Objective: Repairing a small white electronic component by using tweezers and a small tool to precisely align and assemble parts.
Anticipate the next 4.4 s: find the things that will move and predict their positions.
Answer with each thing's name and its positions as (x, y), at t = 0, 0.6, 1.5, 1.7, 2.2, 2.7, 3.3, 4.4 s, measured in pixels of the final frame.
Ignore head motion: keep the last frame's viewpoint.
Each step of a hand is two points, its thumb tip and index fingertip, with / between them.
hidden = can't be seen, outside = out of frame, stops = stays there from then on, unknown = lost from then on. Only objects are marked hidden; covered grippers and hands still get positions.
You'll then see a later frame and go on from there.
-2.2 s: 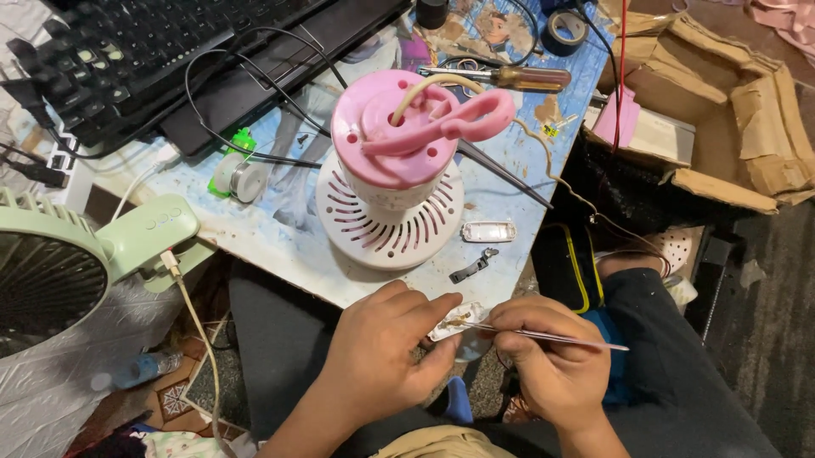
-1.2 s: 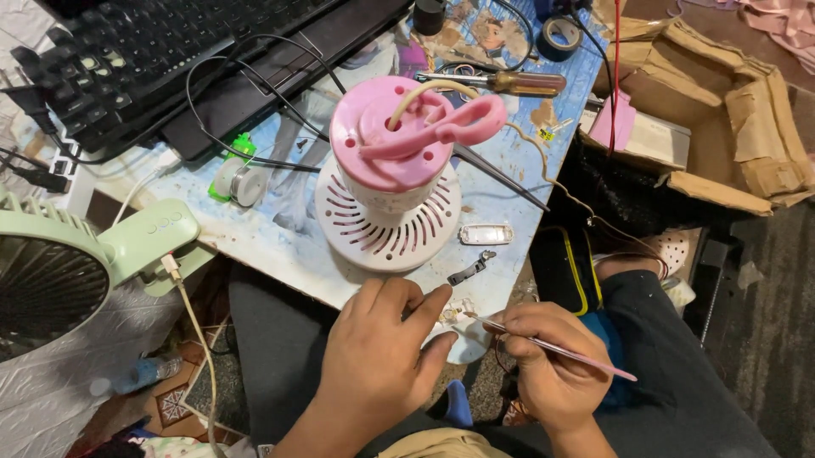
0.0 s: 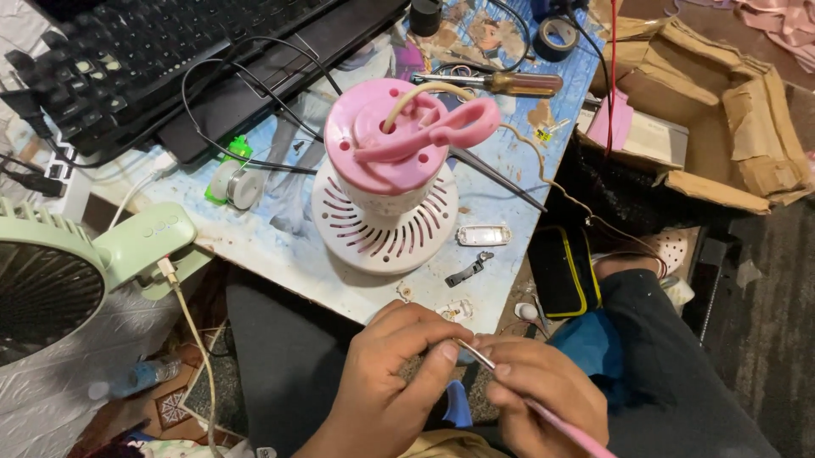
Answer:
pink tweezers: (535, 407) (535, 409) (556, 373) (555, 376) (559, 387) (561, 387) (570, 402) (572, 393)
tiny brass contact: (455, 341) (447, 357) (456, 349) (456, 352) (461, 352) (461, 353) (465, 352) (467, 358)
left hand: (453, 337)/(472, 339) (438, 337)/(460, 355) (449, 340)/(464, 358) (450, 339)/(465, 359) (452, 344)/(468, 356) (455, 341)/(471, 357) (457, 344)/(470, 360) (471, 355)/(482, 344)
right hand: (488, 387)/(491, 370) (495, 394)/(494, 370) (492, 355)/(502, 358) (487, 355)/(501, 363) (493, 360)/(514, 363) (497, 358)/(513, 370) (501, 372)/(521, 380) (505, 362)/(523, 374)

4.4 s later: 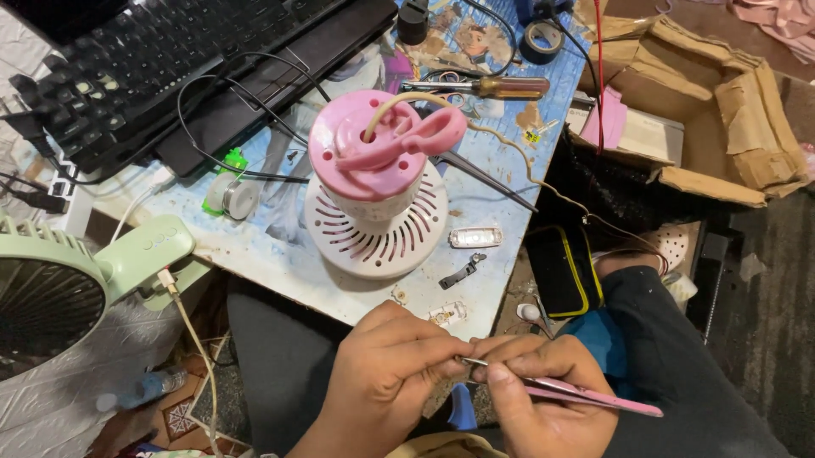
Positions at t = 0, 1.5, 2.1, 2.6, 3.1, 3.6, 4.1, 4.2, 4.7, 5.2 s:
pink tweezers: (560, 389) (551, 407) (549, 406) (550, 406) (551, 396) (557, 388) (553, 392) (552, 382) (537, 336) (530, 324)
tiny brass contact: (458, 359) (452, 357) (453, 353) (458, 354) (459, 351) (445, 346) (447, 346) (448, 347) (459, 356) hidden
left hand: (462, 355)/(472, 344) (458, 352)/(471, 354) (460, 350)/(469, 353) (463, 351)/(471, 352) (464, 348)/(469, 347) (451, 347)/(464, 346) (453, 352)/(464, 347) (451, 352)/(462, 347) (453, 355)/(460, 368) (448, 356)/(454, 375)
right hand: (495, 361)/(512, 372) (477, 373)/(496, 388) (478, 371)/(492, 387) (478, 367)/(500, 389) (484, 362)/(495, 381) (494, 363)/(513, 370) (480, 360)/(498, 372) (479, 356)/(499, 367) (482, 341)/(513, 334) (480, 339)/(512, 327)

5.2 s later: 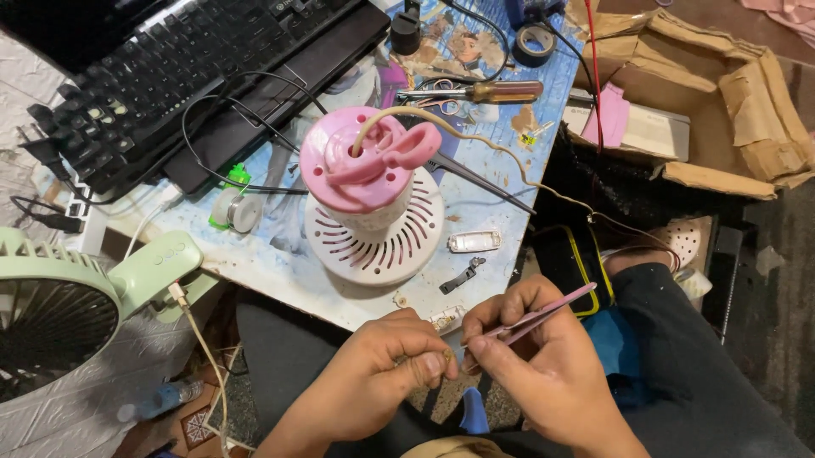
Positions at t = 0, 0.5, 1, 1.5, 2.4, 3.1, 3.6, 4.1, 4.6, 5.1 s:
pink tweezers: (526, 323) (533, 326) (520, 321) (532, 323) (546, 374) (545, 387) (544, 385) (544, 384) (576, 388) (605, 399)
left hand: (447, 357)/(454, 376) (448, 356)/(457, 369) (445, 362)/(448, 382) (454, 368)/(459, 380) (454, 350)/(465, 345) (449, 347)/(462, 346) (452, 347)/(459, 351) (451, 346)/(457, 346) (445, 343)/(460, 339) unknown
right hand: (477, 339)/(509, 326) (483, 338)/(521, 328) (475, 338)/(508, 318) (483, 345)/(523, 319) (486, 357)/(538, 365) (477, 359)/(524, 382) (473, 361)/(528, 382) (479, 357)/(527, 383) (504, 365)/(552, 378) (639, 422)/(643, 393)

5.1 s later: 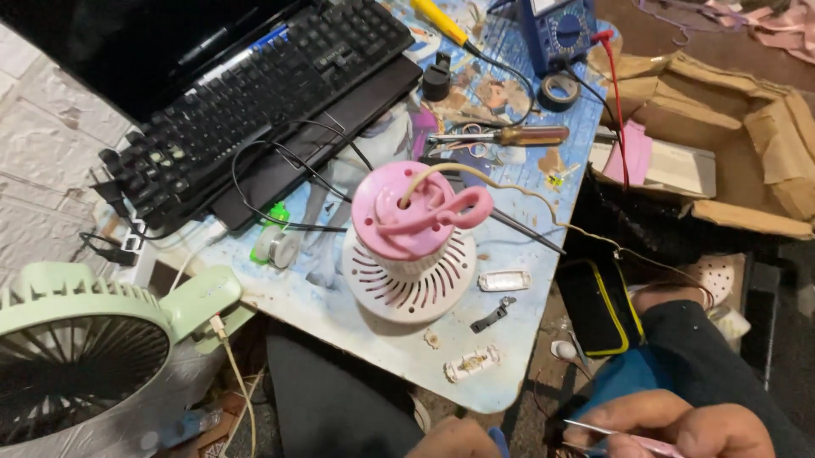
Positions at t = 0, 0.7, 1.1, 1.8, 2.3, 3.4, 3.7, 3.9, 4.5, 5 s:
pink tweezers: (637, 440) (562, 450) (555, 453) (537, 453) (531, 451) (552, 398) (548, 399) (553, 386) (543, 369) (544, 367)
tiny brass contact: (483, 391) (493, 405) (493, 411) (495, 410) (488, 409) (492, 413) (494, 401) (495, 395) (498, 380) (498, 376)
right hand: outside/(676, 436) outside outside outside (509, 449)/outside (497, 397)/(487, 412) (500, 403)/(497, 413) (510, 389)/(511, 398) (509, 372)/(504, 373) (510, 370)/(506, 373)

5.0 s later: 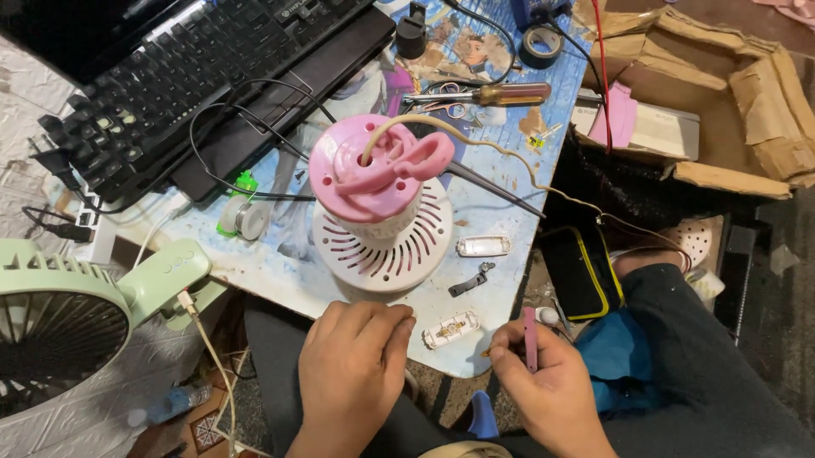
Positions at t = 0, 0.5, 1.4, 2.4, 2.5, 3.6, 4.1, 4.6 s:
pink tweezers: (531, 342) (527, 341) (584, 297) (522, 383) (522, 383) (520, 388) (541, 356) (533, 344)
tiny brass contact: (485, 354) (484, 352) (475, 297) stops
left hand: (407, 322)/(406, 313) (419, 330)/(413, 311) (457, 353)/(442, 327) (458, 349)/(440, 335) (458, 351)/(440, 335) (457, 351)/(441, 334) (456, 354)/(441, 333) (455, 360)/(443, 336)
right hand: (497, 347)/(494, 349) (495, 347)/(492, 348) (555, 301)/(526, 302) (472, 379)/(487, 350) (471, 378)/(486, 351) (472, 385)/(489, 355) (505, 378)/(494, 348) (502, 366)/(491, 341)

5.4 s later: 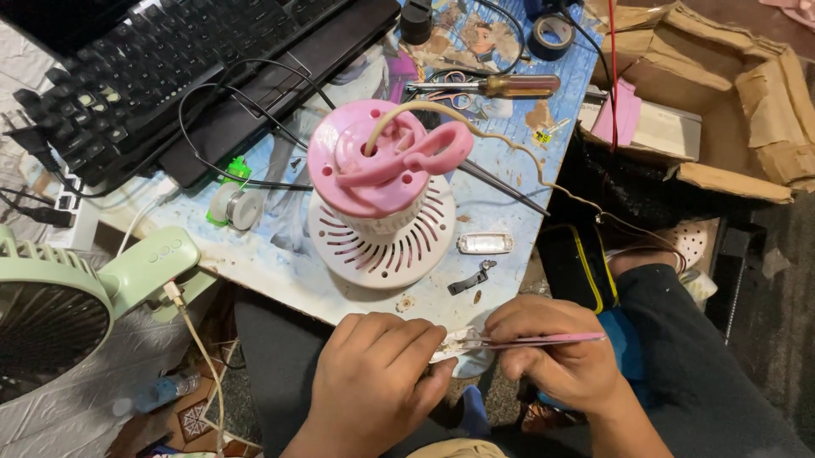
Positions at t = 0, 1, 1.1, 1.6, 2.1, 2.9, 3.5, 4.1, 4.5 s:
pink tweezers: (532, 341) (530, 358) (529, 362) (524, 373) (538, 374) (520, 395) (530, 384) (543, 380) (540, 381)
right hand: (504, 368)/(492, 341) (493, 378)/(490, 349) (490, 381)/(489, 352) (484, 389)/(485, 356) (493, 389)/(495, 357) (470, 398)/(486, 360) (485, 390)/(496, 356) (500, 385)/(507, 353) (494, 386)/(502, 354)

